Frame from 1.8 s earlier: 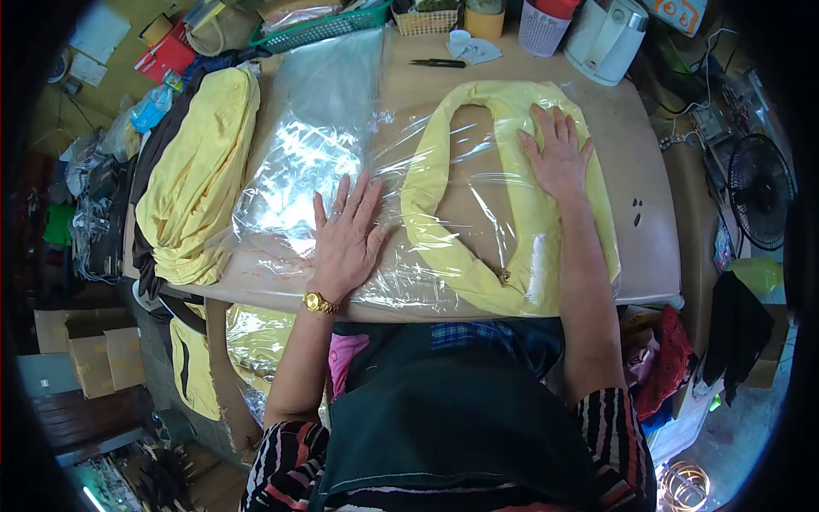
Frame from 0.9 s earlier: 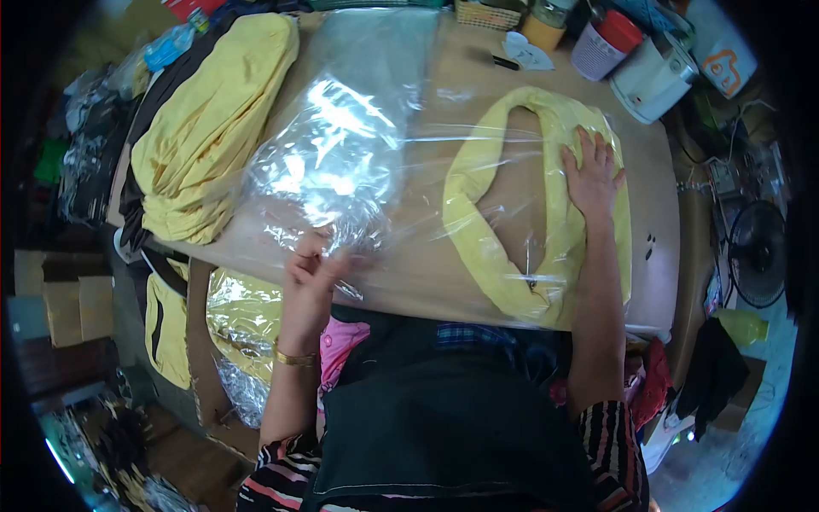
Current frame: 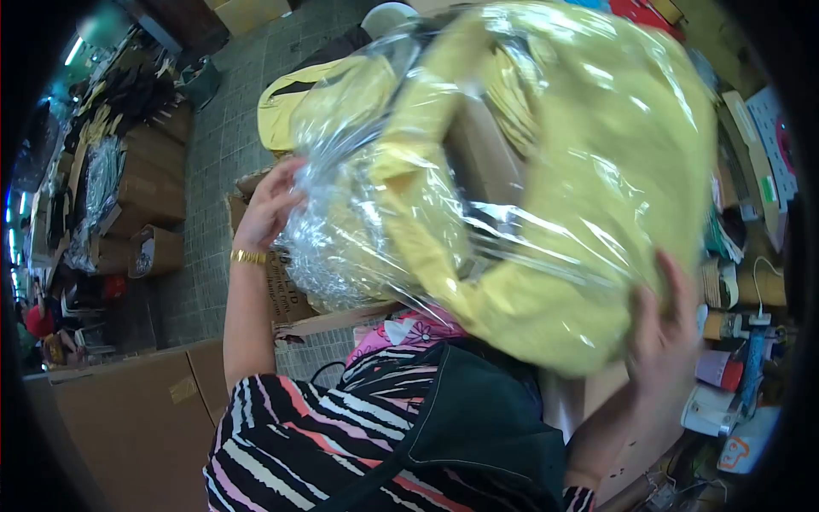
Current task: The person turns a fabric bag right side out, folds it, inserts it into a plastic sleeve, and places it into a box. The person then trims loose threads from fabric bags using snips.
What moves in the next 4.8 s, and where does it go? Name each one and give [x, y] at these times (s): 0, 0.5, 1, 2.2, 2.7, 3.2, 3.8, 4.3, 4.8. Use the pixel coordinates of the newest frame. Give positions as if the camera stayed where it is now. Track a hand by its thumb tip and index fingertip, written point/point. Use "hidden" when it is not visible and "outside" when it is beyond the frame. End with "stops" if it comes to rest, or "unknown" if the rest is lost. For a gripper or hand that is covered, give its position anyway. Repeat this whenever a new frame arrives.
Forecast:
yellow bag in clear plastic sleeve: [518, 192] [378, 210] [387, 224] [467, 243] stops
yellow bag with dark brown lining: [598, 81] [598, 81] [598, 81] [598, 81] [611, 73] [632, 279] [588, 367] [574, 356] [593, 384]
black thread snips: [690, 311] [690, 311] [690, 311] [690, 311] [687, 305] [691, 466] [655, 426] [628, 368] [691, 371]
left hand: [304, 197]/[308, 164] [370, 226]/[352, 186] [342, 242]/[358, 227] [535, 117]/[559, 93] [630, 56]/[616, 52] [656, 394]/[669, 380] [627, 292]/[635, 289] [663, 272]/[660, 248] [691, 367]/[709, 356]
right hand: [643, 295]/[659, 262] [421, 242]/[415, 199] [404, 265]/[415, 244] [693, 330]/[695, 322] [685, 318]/[690, 315] [706, 438]/[703, 425] [653, 421]/[653, 416] [628, 367]/[632, 366] [696, 372]/[693, 363]

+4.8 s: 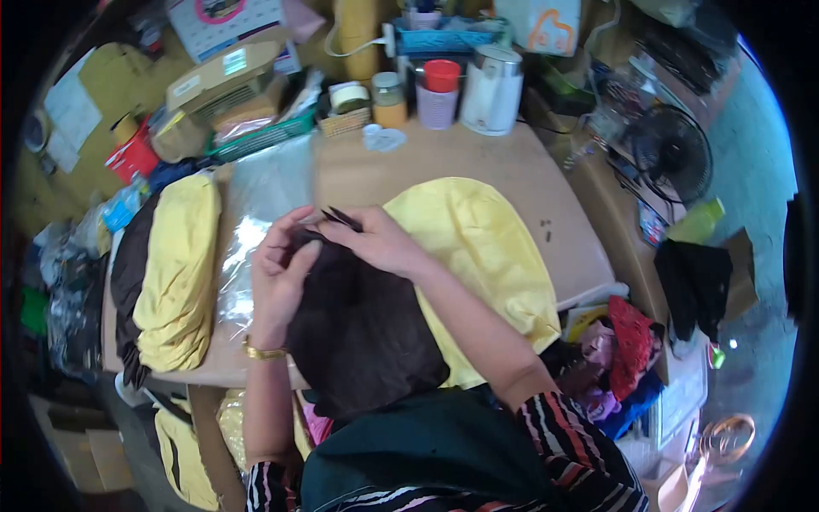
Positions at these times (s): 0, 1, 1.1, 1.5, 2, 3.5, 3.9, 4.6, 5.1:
yellow bag with dark brown lining: [416, 292] [411, 305] [413, 306] [409, 307] [408, 310] [409, 310] [410, 311] [419, 302] [419, 301]
black thread snips: [343, 219] [370, 266] [370, 265] [322, 269] [311, 272] [325, 275] [332, 266] [376, 220] [393, 212]
left hand: [313, 245]/[308, 211] [289, 266]/[301, 265] [282, 264]/[296, 273] [270, 257]/[287, 277] [277, 265]/[292, 288] [279, 268]/[294, 285] [285, 276]/[300, 292] [275, 239]/[283, 242] [327, 267]/[316, 267]
right hand: [333, 222]/[331, 220] [335, 269]/[348, 260] [337, 269]/[347, 254] [326, 283]/[320, 252] [323, 280]/[330, 278] [325, 284]/[328, 263] [319, 272]/[323, 255] [345, 232]/[359, 234] [362, 218]/[374, 223]

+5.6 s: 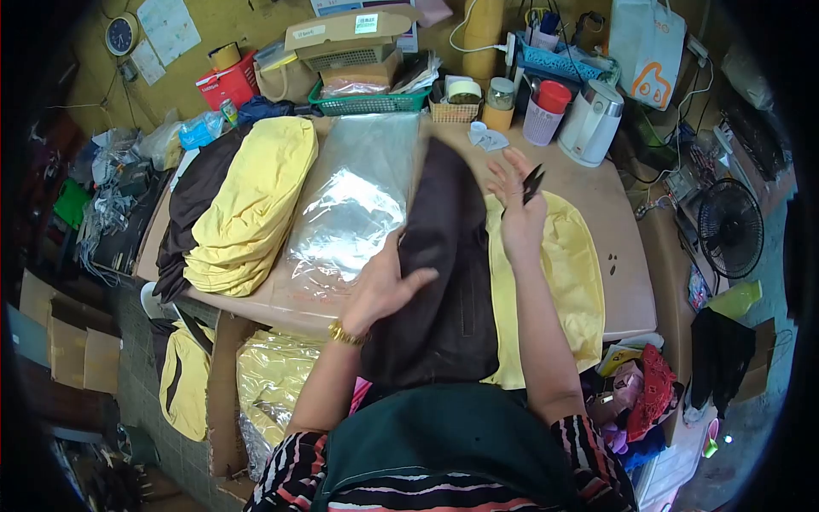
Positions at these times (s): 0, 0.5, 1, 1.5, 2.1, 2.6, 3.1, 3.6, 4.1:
yellow bag with dark brown lining: [486, 279] [526, 280] [539, 272] [538, 260] [538, 259] [536, 253] [526, 245] stops
black thread snips: [531, 184] [559, 225] [571, 209] [468, 239] hidden hidden hidden [462, 268] [458, 283]
left hand: [425, 265]/[400, 231] [307, 214]/[312, 216] [454, 281]/[444, 279] [450, 262]/[437, 257] [437, 248]/[438, 264] [404, 289]/[404, 299] [424, 335]/[421, 342] [427, 320]/[425, 328] [418, 322]/[416, 324]
right hand: [512, 174]/[505, 160] [562, 235]/[556, 211] [573, 218]/[571, 199] [479, 237]/[471, 214] [479, 235]/[471, 211] [473, 225]/[469, 203] [462, 271]/[452, 242] [462, 269]/[451, 245] [437, 281]/[441, 290]

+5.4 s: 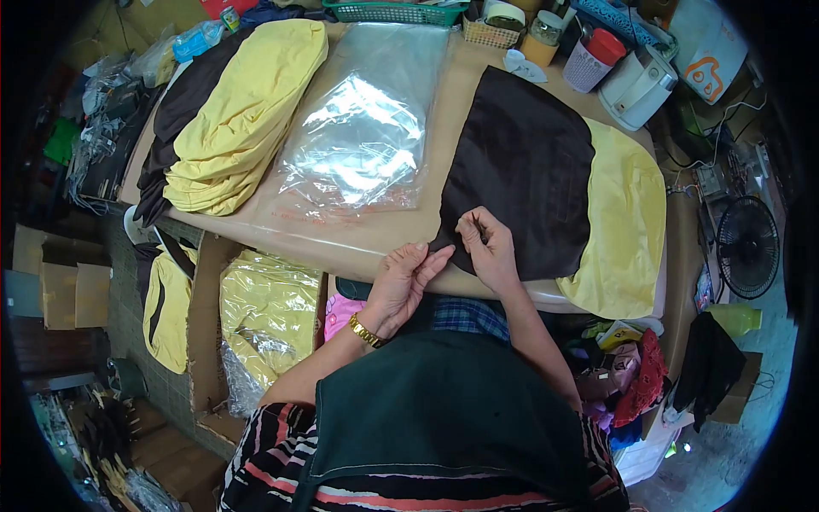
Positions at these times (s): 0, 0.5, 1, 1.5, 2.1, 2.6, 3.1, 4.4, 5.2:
black thread snips: [480, 230] [465, 244] [456, 254] [500, 223] [501, 251] [510, 250] [504, 250] [482, 250] hidden
left hand: [420, 241]/[426, 250] [418, 238]/[430, 250] [423, 244]/[434, 253] [420, 243]/[419, 240] [396, 224]/[395, 251] [442, 233]/[447, 233] [459, 239]/[461, 220] [451, 247]/[455, 244] [434, 247]/[431, 256]
right hand: [458, 221]/[464, 231] [465, 255]/[469, 230] [460, 257]/[468, 242] [501, 224]/[504, 216] [471, 249]/[477, 258] [483, 244]/[484, 260] [474, 249]/[475, 259] [467, 253]/[474, 244] [496, 228]/[520, 202]

